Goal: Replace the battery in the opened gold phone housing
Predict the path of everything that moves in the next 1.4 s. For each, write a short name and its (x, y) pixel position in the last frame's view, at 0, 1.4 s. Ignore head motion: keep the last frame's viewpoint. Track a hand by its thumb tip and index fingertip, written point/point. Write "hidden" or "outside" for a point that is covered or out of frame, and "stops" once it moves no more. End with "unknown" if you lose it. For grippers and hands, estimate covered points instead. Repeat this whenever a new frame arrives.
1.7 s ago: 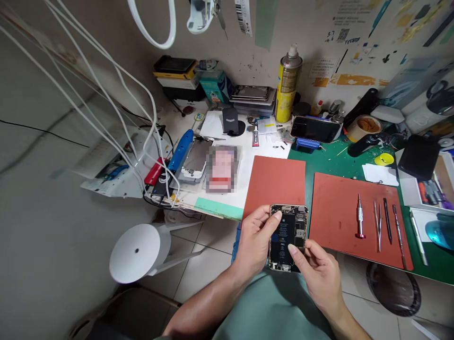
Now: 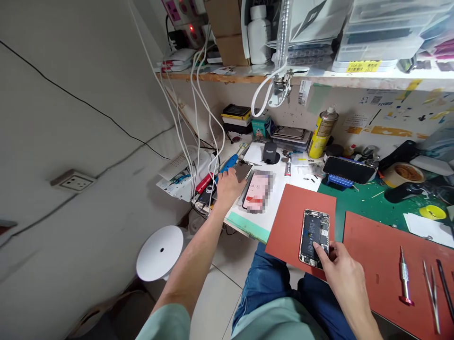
opened gold phone housing with battery: (315, 239) (326, 227)
white phone screen assembly with metal backplate: (240, 175) (316, 251)
left hand: (244, 180)/(236, 173) (297, 242)/(318, 229)
right hand: (317, 244)/(324, 251) (345, 265)/(327, 255)

